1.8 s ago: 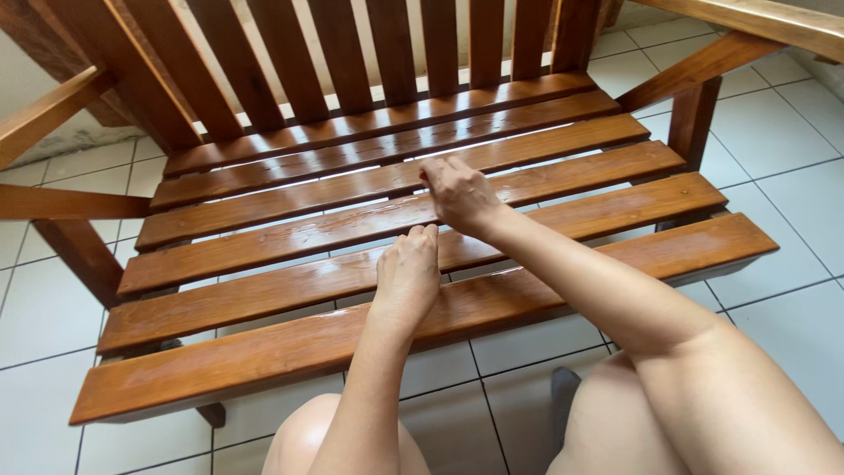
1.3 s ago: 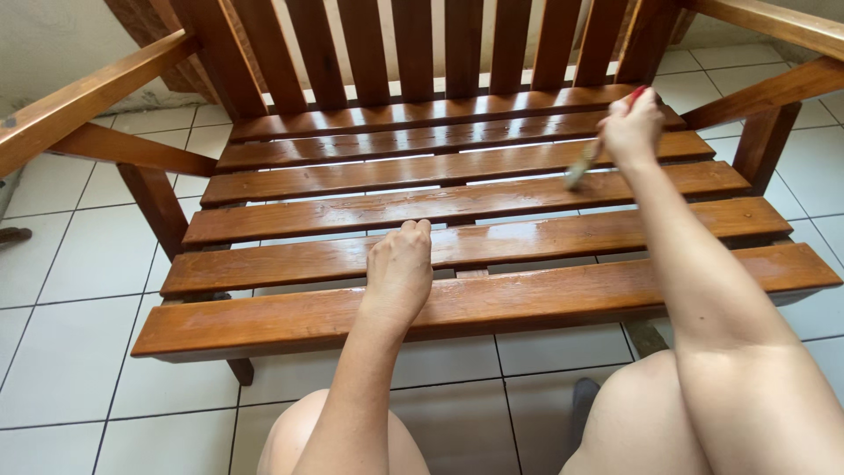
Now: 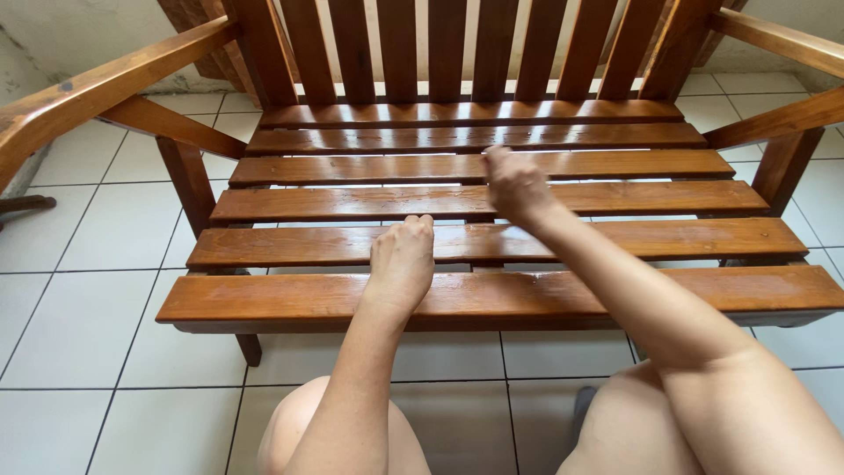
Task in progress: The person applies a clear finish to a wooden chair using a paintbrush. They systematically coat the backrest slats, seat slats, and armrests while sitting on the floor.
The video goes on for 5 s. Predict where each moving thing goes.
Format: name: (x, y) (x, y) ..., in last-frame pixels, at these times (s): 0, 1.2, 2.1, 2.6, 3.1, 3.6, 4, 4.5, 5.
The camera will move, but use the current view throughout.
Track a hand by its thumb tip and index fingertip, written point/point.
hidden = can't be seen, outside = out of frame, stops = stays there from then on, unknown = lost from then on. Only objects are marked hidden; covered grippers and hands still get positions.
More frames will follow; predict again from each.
red-tipped wooden paintbrush: (488, 165) (358, 167) (295, 146) (380, 152) (220, 164) (326, 157) (232, 167) (474, 151) (449, 183)
left hand: (412, 241)/(421, 235) (342, 249)/(349, 245) (332, 255)/(335, 243) (313, 261)/(314, 253) (300, 260)/(302, 249) (290, 266)/(289, 255) (300, 260)/(302, 251) (332, 254)/(335, 246) (391, 252)/(400, 248)
right hand: (493, 158)/(495, 168) (362, 162)/(362, 160) (292, 141)/(298, 137) (366, 117)/(369, 120) (216, 134)/(222, 133) (309, 127)/(312, 125) (232, 142)/(239, 138) (485, 119)/(492, 117) (444, 177)/(448, 174)

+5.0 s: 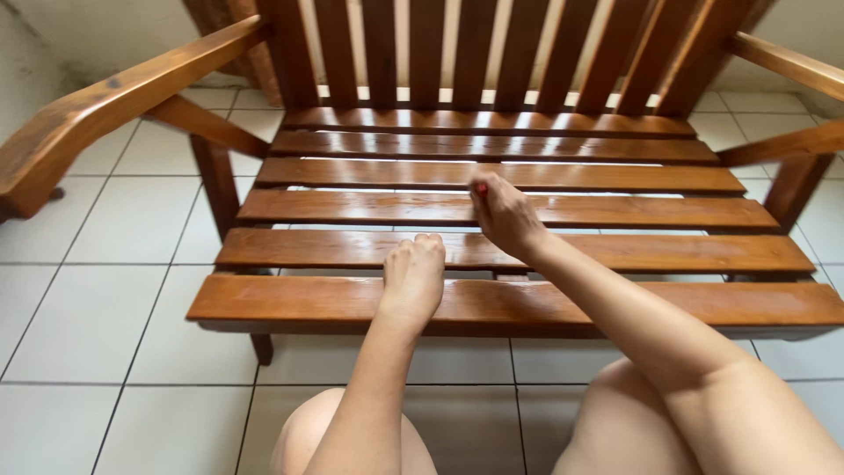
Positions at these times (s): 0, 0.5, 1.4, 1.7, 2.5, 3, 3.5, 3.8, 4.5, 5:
red-tipped wooden paintbrush: (481, 193) (638, 182) (667, 179) (618, 182) (668, 177) (601, 181) (642, 187) (613, 203) (590, 218) (720, 206)
left hand: (422, 259)/(431, 255) (454, 255)/(461, 253) (472, 257)/(480, 254) (473, 257)/(482, 254) (483, 254)/(493, 253) (487, 253)/(496, 251) (490, 253)/(500, 254) (499, 253)/(508, 251) (508, 256)/(516, 252) (509, 255)/(516, 252)
right hand: (477, 187)/(480, 184) (659, 147)/(660, 149) (690, 152)/(694, 154) (619, 176)/(620, 179) (665, 172)/(667, 174) (631, 156)/(632, 158) (643, 182)/(645, 184) (639, 173)/(637, 175) (593, 209)/(594, 209) (739, 178)/(744, 182)

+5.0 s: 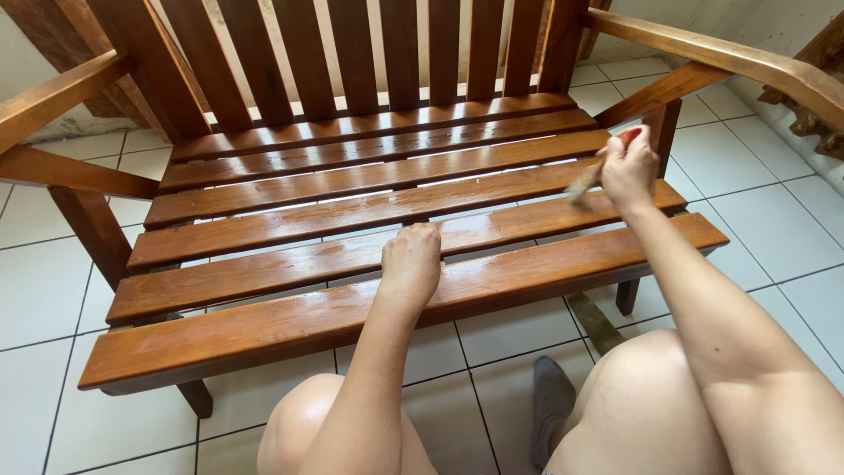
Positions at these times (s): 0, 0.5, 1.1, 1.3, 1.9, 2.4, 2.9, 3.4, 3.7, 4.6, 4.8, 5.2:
red-tipped wooden paintbrush: (601, 164) (488, 199) (535, 194) (465, 241) (609, 200) (493, 180) (491, 127) (555, 136) (464, 133) (467, 107) (500, 106) (551, 94)
left hand: (421, 251)/(428, 247) (422, 251)/(430, 250) (417, 254)/(425, 251) (409, 253)/(417, 250) (409, 255)/(416, 254) (414, 251)/(421, 248) (417, 187)/(424, 187) (410, 150)/(412, 149) (409, 150)/(409, 145) (382, 158)/(380, 156) (385, 157)/(383, 151) (389, 154)/(386, 147)
right hand: (609, 136)/(615, 138) (493, 182)/(495, 183) (531, 194)/(539, 197) (466, 238)/(469, 240) (617, 161)/(616, 164) (487, 181)/(493, 182) (505, 98)/(508, 100) (528, 128)/(521, 124) (474, 109)/(474, 113) (473, 92)/(475, 92) (515, 85)/(520, 85) (552, 96)/(553, 92)

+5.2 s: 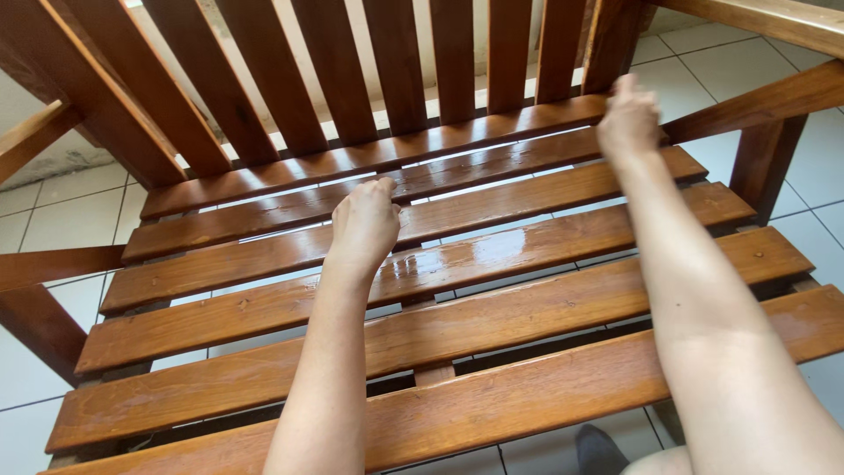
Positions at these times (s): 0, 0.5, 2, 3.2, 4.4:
red-tipped wooden paintbrush: (617, 96) (546, 122) (596, 142) (580, 284) (788, 284)
left hand: (393, 205)/(390, 195) (387, 207)/(385, 191) (341, 212)/(351, 210) (380, 347)/(392, 346) (381, 342)/(395, 342)
right hand: (619, 99)/(620, 93) (573, 89)/(582, 86) (593, 153)/(602, 146) (600, 264)/(601, 262) (835, 241)/(834, 236)

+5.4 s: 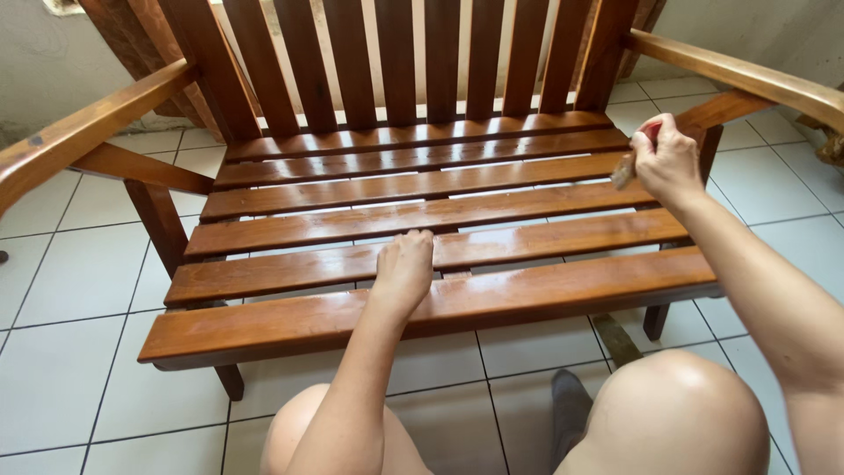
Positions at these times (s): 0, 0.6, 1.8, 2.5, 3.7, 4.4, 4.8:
red-tipped wooden paintbrush: (636, 153) (402, 149) (242, 140) (375, 124) (268, 127) (325, 121) (354, 155)
left hand: (416, 252)/(423, 250) (356, 242)/(359, 232) (314, 242)/(316, 233) (322, 251)/(317, 236) (327, 247)/(324, 235) stops
right hand: (634, 135)/(639, 133) (397, 139)/(397, 135) (245, 114)/(248, 113) (361, 105)/(365, 99) (261, 115)/(266, 114) (315, 105)/(319, 103) (359, 126)/(363, 126)

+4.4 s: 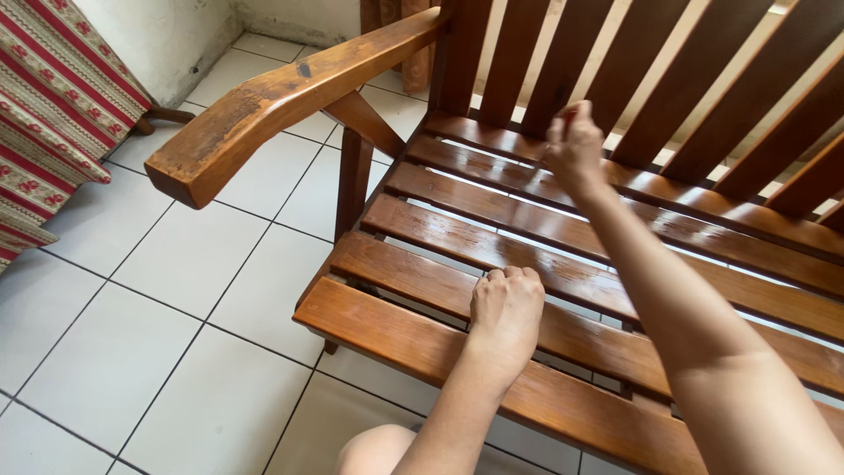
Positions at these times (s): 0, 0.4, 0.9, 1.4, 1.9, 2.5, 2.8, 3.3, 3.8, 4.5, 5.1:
red-tipped wooden paintbrush: (558, 140) (574, 194) (622, 229) (819, 285) (739, 318) outside (797, 332) outside (836, 347) (829, 338) outside
left hand: (517, 299)/(518, 286) (515, 300)/(516, 290) (521, 309)/(525, 301) (564, 332)/(573, 327) (612, 360)/(620, 360) (631, 368)/(642, 368) (645, 372)/(654, 374) (642, 367)/(654, 368) (653, 372)/(662, 374) (647, 367)/(655, 372) (649, 367)/(657, 369)
right hand: (558, 118)/(563, 118) (601, 166)/(603, 167) (623, 216)/(628, 214) (833, 261)/(841, 260) (778, 302)/(777, 301) outside outside outside outside outside outside

